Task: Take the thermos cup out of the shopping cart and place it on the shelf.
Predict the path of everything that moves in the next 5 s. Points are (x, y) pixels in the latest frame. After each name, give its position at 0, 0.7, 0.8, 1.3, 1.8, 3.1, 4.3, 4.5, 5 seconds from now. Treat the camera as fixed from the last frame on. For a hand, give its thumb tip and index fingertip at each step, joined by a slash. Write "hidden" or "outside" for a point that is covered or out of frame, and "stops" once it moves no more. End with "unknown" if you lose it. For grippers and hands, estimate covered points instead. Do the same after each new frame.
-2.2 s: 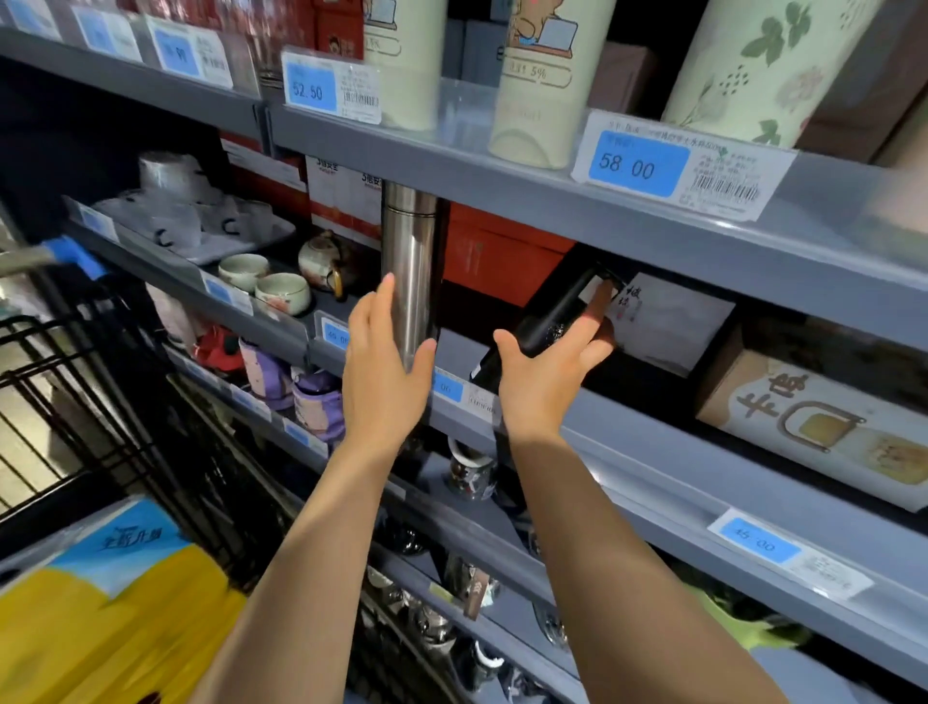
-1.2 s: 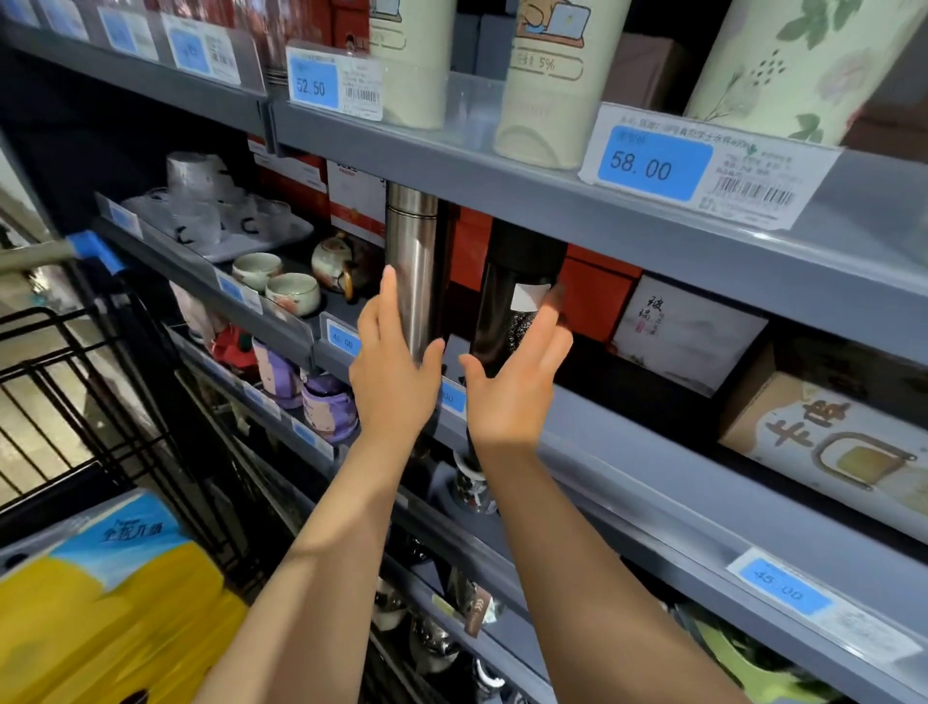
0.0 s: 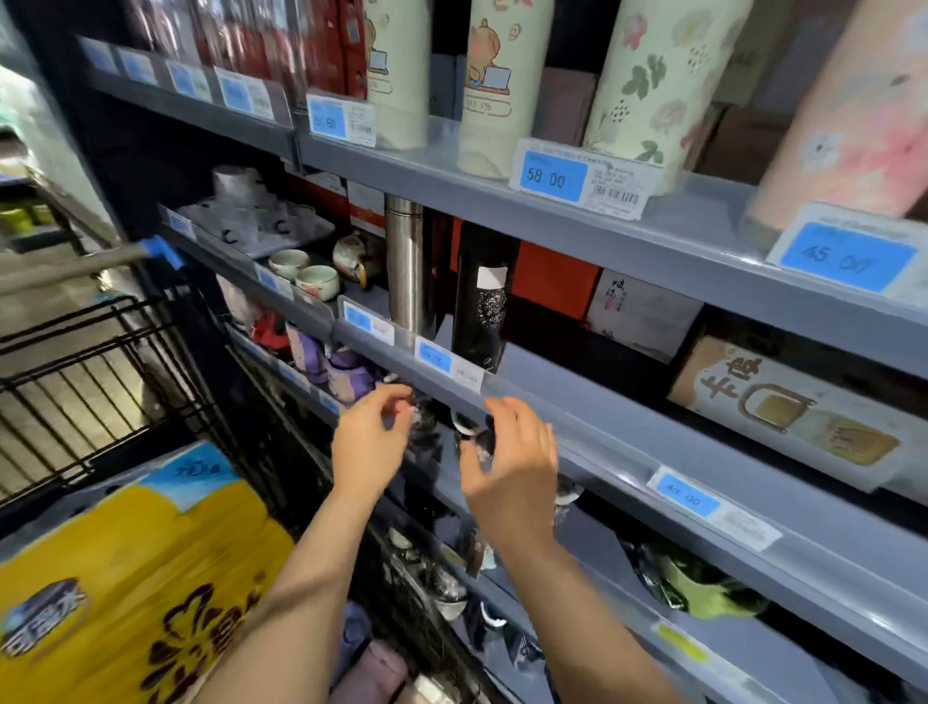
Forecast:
cream floral thermos with teal lid: hidden (248, 659) (248, 659) (248, 659) (250, 656) (93, 696) (775, 665) (753, 594) (719, 409)
left hand: (409, 406)/(406, 387) outside outside (244, 701)/(242, 638) (236, 696)/(252, 630) outside/(69, 700) outside/(725, 597) (767, 640)/(717, 525) (644, 443)/(761, 404)
right hand: (469, 441)/(485, 402) outside outside outside outside outside/(270, 665) outside outside (883, 605)/outside

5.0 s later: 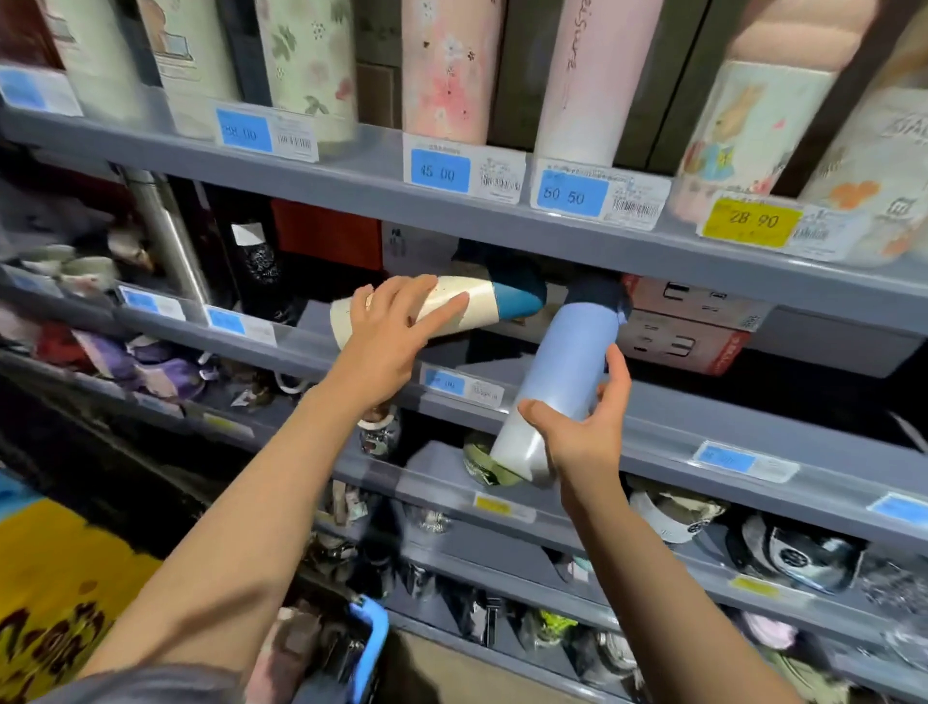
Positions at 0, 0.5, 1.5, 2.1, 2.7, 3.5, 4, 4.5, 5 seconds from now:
cream floral thermos with teal lid: (439, 306) (460, 297) (428, 293) (380, 283) (377, 282) (382, 280) (381, 283) (380, 286) (377, 305)
blue gradient thermos: (560, 380) (576, 366) (525, 349) (511, 341) (535, 326) (520, 322) (514, 321) (513, 320) (497, 313)
left hand: (398, 347)/(454, 294) (451, 331)/(461, 286) (417, 326)/(417, 280) (393, 314)/(377, 269) (396, 316)/(374, 263) (397, 313)/(369, 269) (400, 317)/(374, 273) (395, 334)/(362, 277) (369, 468)/(363, 439)
right hand: (517, 399)/(602, 341) (537, 375)/(620, 323) (481, 359)/(559, 309) (458, 367)/(514, 304) (473, 321)/(550, 294) (468, 335)/(523, 291) (459, 349)/(520, 305) (454, 355)/(520, 309) (447, 464)/(451, 422)

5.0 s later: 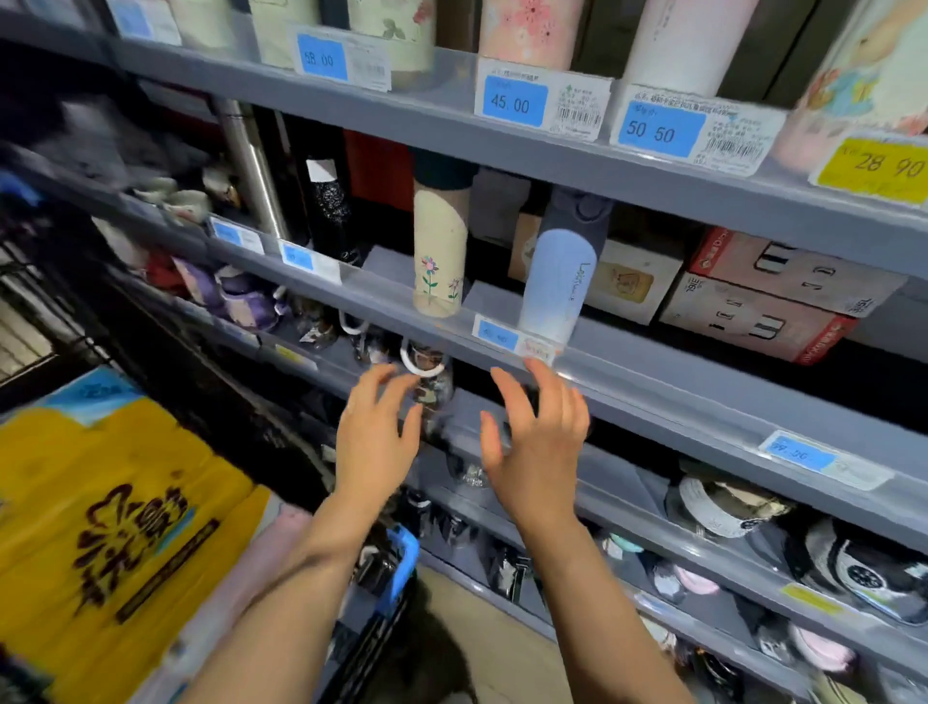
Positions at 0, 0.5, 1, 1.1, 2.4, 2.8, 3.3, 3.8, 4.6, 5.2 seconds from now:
pink gradient thermos: (261, 559) (261, 559) (261, 559) (261, 559) (261, 559) (251, 538) (226, 531) (199, 531) (128, 600) (140, 589)
peach and cream cartoon thermos: hidden (302, 566) (302, 566) (302, 566) (302, 566) (302, 566) (302, 566) (283, 591) (297, 553) (264, 558)
left hand: (415, 406)/(412, 379) outside outside outside (119, 556)/(114, 534) (170, 540)/(190, 484) (162, 534)/(165, 480) (138, 513)/(137, 457) (30, 560)/outside (42, 557)/outside
right hand: (489, 412)/(498, 371) (314, 653)/(305, 599) (286, 664)/(291, 616) (279, 646)/(288, 604) (179, 564)/(204, 528) (206, 543)/(225, 538) (213, 553)/(226, 537) (172, 526)/(220, 479) (147, 551)/(168, 486) (97, 548)/(126, 483)

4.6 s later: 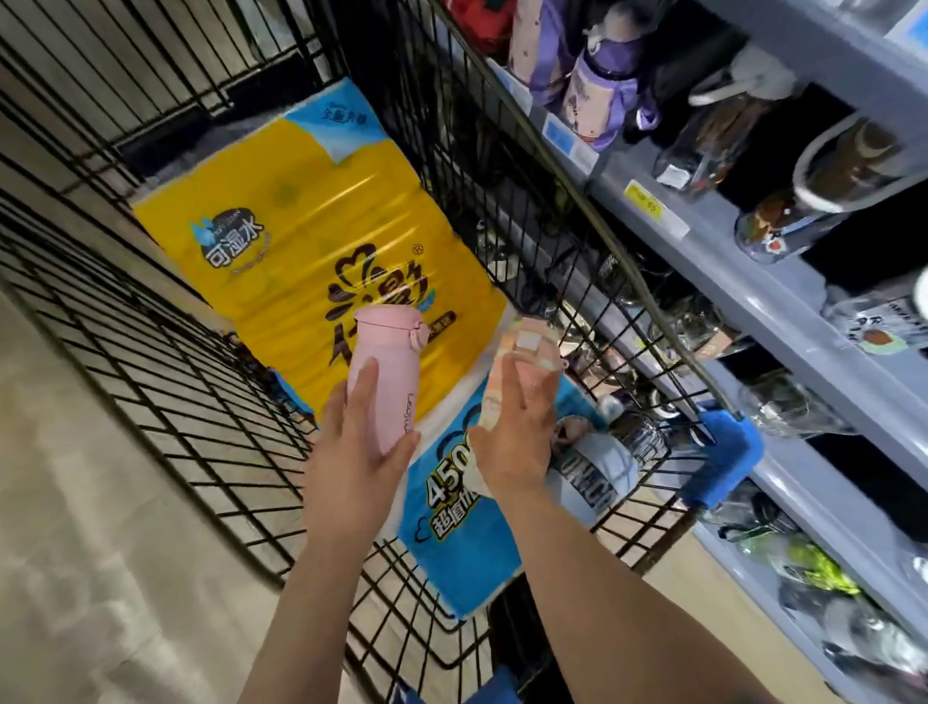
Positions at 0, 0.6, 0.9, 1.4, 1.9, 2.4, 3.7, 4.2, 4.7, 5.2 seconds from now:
pink gradient thermos: (384, 406) (405, 418) (506, 390) hidden hidden hidden outside outside outside outside
peach and cream cartoon thermos: (513, 406) (495, 409) (565, 399) outside outside outside outside hidden hidden hidden
left hand: (417, 429)/(367, 356) (437, 436)/(380, 359) (542, 426)/(482, 322) unknown
right hand: (480, 423)/(507, 356) (471, 431)/(499, 357) (595, 495)/(690, 411) unknown

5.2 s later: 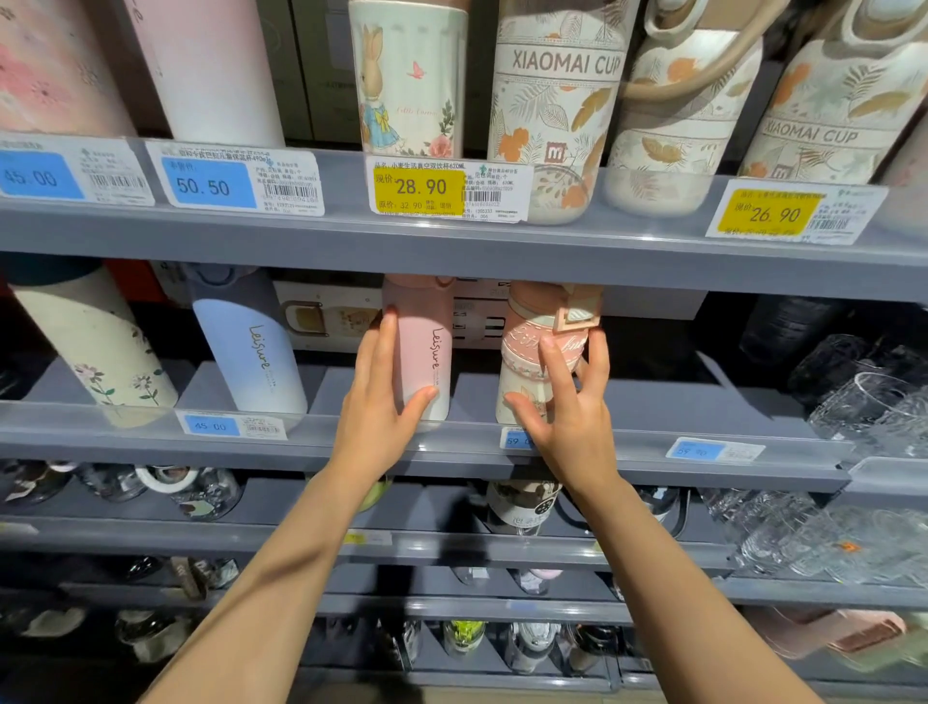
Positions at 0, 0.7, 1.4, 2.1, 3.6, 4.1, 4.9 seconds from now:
light blue lettered thermos with steel cap: hidden hidden outside outside outside (732, 566) (733, 367)
left hand: (432, 383)/(386, 307) (217, 587)/(224, 570) outside outside outside (518, 571)/(508, 513) (560, 470)/(534, 411)
right hand: (511, 394)/(538, 334) (339, 578)/(332, 560) outside outside outside (647, 580)/(811, 450) (696, 345)/(823, 329)

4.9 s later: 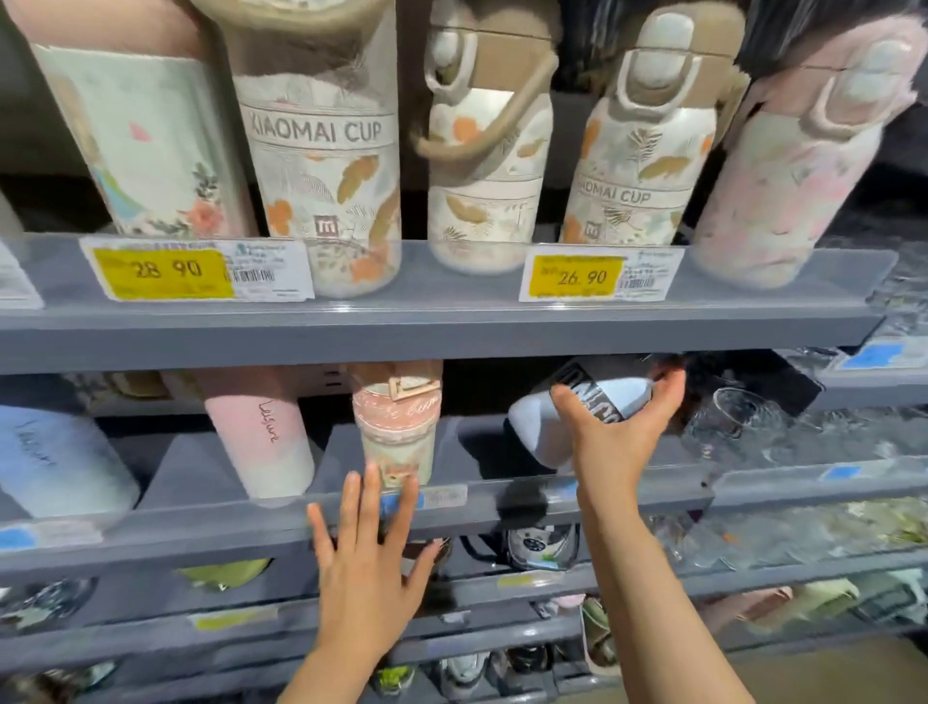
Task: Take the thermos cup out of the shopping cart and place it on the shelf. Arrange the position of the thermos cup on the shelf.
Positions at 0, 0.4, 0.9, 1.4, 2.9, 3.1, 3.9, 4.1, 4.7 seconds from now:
light blue lettered thermos with steel cap: (592, 408) (578, 411) (576, 422) (595, 446) hidden hidden hidden hidden hidden
left hand: (429, 534)/(402, 469) (428, 534)/(405, 469) (430, 544)/(407, 479) (306, 615)/(313, 584) unknown
right hand: (557, 387)/(670, 363) (538, 423)/(609, 369) (536, 442)/(616, 380) (488, 537)/(489, 491) unknown

